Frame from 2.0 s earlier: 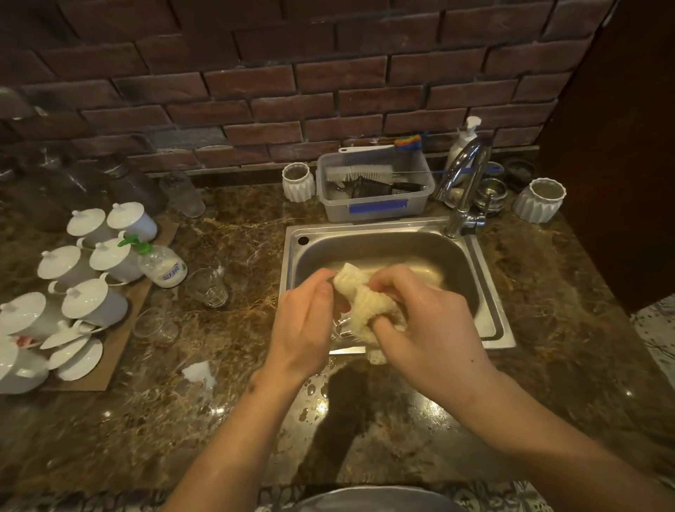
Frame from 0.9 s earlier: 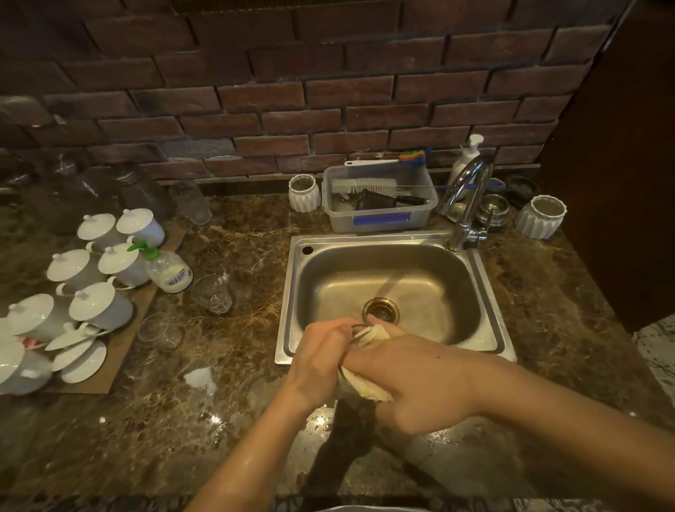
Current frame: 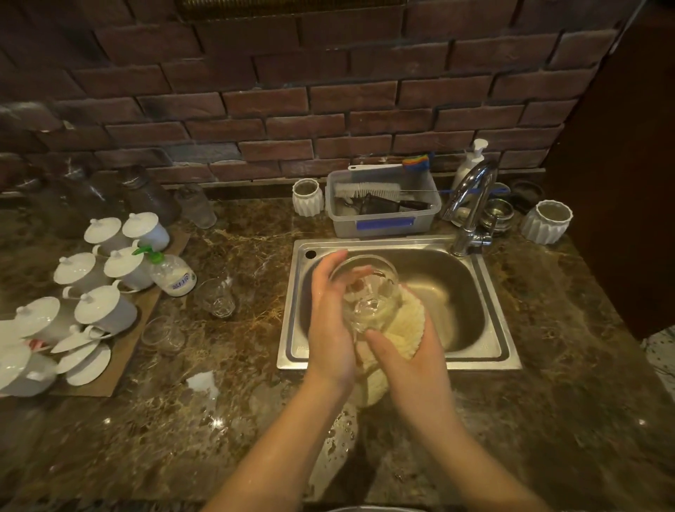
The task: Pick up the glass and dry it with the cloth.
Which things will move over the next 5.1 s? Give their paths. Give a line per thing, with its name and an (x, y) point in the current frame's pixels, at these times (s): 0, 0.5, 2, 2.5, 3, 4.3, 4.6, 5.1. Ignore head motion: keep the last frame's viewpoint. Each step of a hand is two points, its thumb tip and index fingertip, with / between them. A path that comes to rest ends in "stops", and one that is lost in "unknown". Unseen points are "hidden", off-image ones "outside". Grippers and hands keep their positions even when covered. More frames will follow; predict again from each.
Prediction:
clear drinking glass: (367, 295) (382, 284) (333, 327) (242, 302) (261, 288) stops
clear glass cup: (217, 298) (217, 298) (217, 298) (217, 298) (217, 298) (205, 300) (267, 320) (346, 326)
pale yellow cloth: (395, 338) (420, 310) (364, 336) (327, 339) (326, 348) (325, 369) (329, 323) (354, 323)
left hand: (340, 275)/(354, 254) (405, 267)/(389, 251) (351, 326)/(332, 297) (261, 300)/(231, 284) (274, 293)/(256, 270) (229, 302)/(193, 292) (291, 347)/(265, 290) (370, 363)/(363, 298)
right hand: (364, 337)/(386, 291) (405, 320)/(413, 267) (350, 309)/(340, 298) (326, 320)/(315, 318) (323, 329)/(323, 335) (329, 340)/(334, 344) (339, 302)/(333, 308) (343, 329)/(327, 335)

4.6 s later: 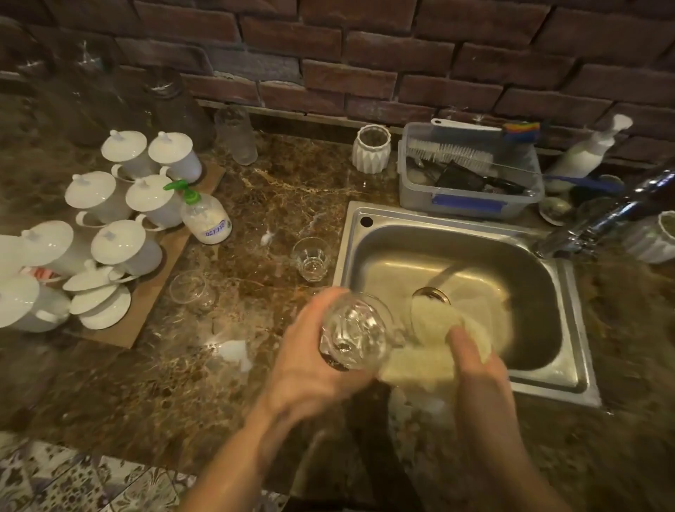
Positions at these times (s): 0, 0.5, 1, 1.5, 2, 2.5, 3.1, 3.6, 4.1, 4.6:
clear glass cup: (356, 331) (488, 378) (551, 401) (578, 405) (574, 415) (560, 406) (534, 423) (544, 351) (510, 433) (539, 372)
pale yellow cloth: (432, 346) (536, 402) (561, 437) (561, 382) (537, 443) (561, 418) (514, 442) (551, 378) (524, 426) (529, 368)
left hand: (385, 374)/(362, 293) (520, 441)/(515, 343) (576, 475)/(599, 360) (672, 485)/(605, 338) (578, 390)/(584, 374) (622, 361)/(580, 384) (542, 419)/(524, 440) (543, 336)/(556, 321) (567, 412)/(543, 429) (519, 351)/(557, 336)
right hand: (455, 326)/(436, 325) (536, 421)/(474, 397) (553, 464)/(536, 459) (559, 454)/(521, 414) (524, 492)/(516, 459) (543, 456)/(525, 432) (529, 462)/(506, 449) (535, 422)/(510, 395) (528, 426)/(486, 416) (503, 442)/(490, 391)

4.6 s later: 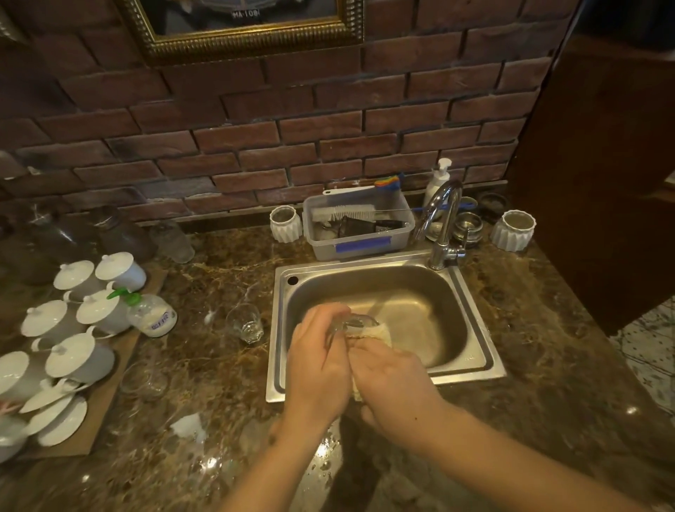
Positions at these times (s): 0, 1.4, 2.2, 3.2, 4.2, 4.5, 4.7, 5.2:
clear glass cup: (350, 338) (355, 342) (369, 322) (379, 328) (363, 304) (337, 323) (319, 333) (331, 345)
pale yellow cloth: (369, 343) (381, 343) (404, 334) (410, 329) (401, 316) (375, 346) (404, 369) (354, 336)
left hand: (337, 328)/(355, 311) (345, 343)/(352, 311) (355, 333)/(339, 294) (388, 341)/(366, 290) (391, 331)/(362, 278) (381, 327)/(349, 302) (364, 346)/(327, 313) (359, 359)/(321, 286)
right hand: (367, 405)/(344, 367) (369, 347)/(360, 308) (386, 337)/(384, 297) (393, 336)/(383, 306) (379, 329)/(387, 273) (373, 372)/(354, 295) (393, 358)/(364, 316) (331, 347)/(320, 304)

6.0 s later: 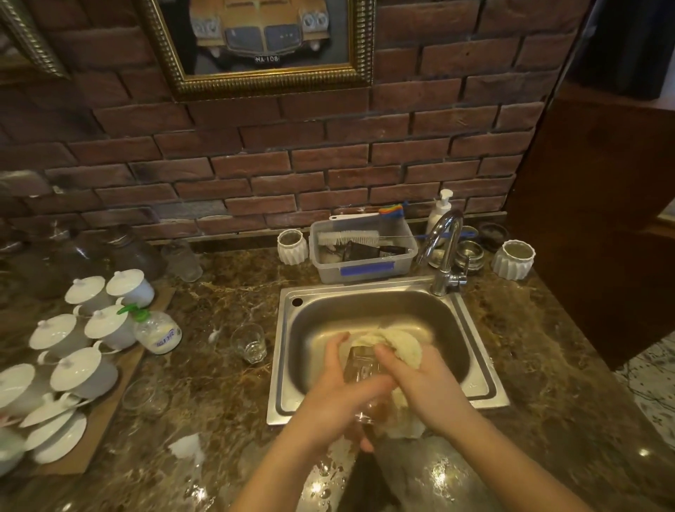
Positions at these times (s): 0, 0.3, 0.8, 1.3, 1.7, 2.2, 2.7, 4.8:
clear glass cup: (365, 380) (335, 364) (360, 384) (335, 384) (329, 360) (348, 371) (356, 341) (202, 345)
pale yellow cloth: (398, 357) (372, 377) (392, 361) (364, 403) (342, 420) (362, 407) (362, 376) hidden
left hand: (402, 383)/(365, 335) (346, 331)/(345, 336) (396, 405)/(375, 348) (342, 353)/(348, 361) (297, 338)/(323, 337) (342, 318)/(350, 350) (338, 300)/(349, 318) (188, 351)/(194, 347)
right hand: (374, 345)/(363, 353) (347, 384)/(354, 336) (374, 362)/(369, 355) (327, 432)/(317, 399) (320, 416)/(315, 394) (359, 420)/(328, 407) (357, 401)/(341, 384) unknown

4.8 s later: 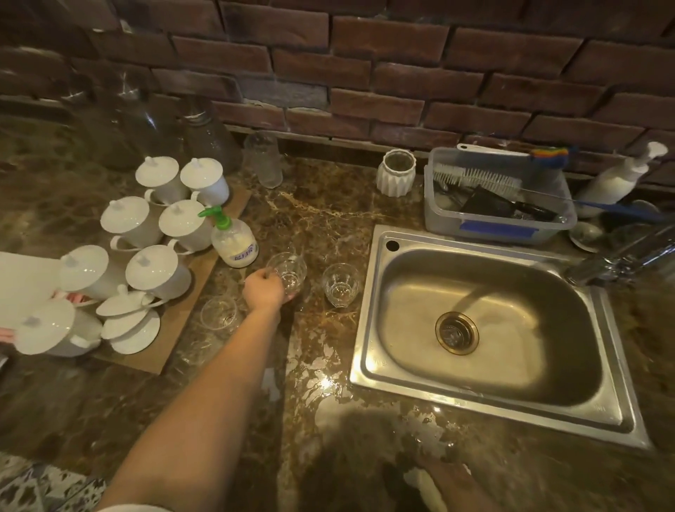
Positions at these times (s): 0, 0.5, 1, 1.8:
pale yellow cloth: hidden (439, 483) outside outside
left hand: (270, 277)/(274, 271) (304, 299)/(286, 279) outside/(494, 481) (448, 476)/(457, 451)

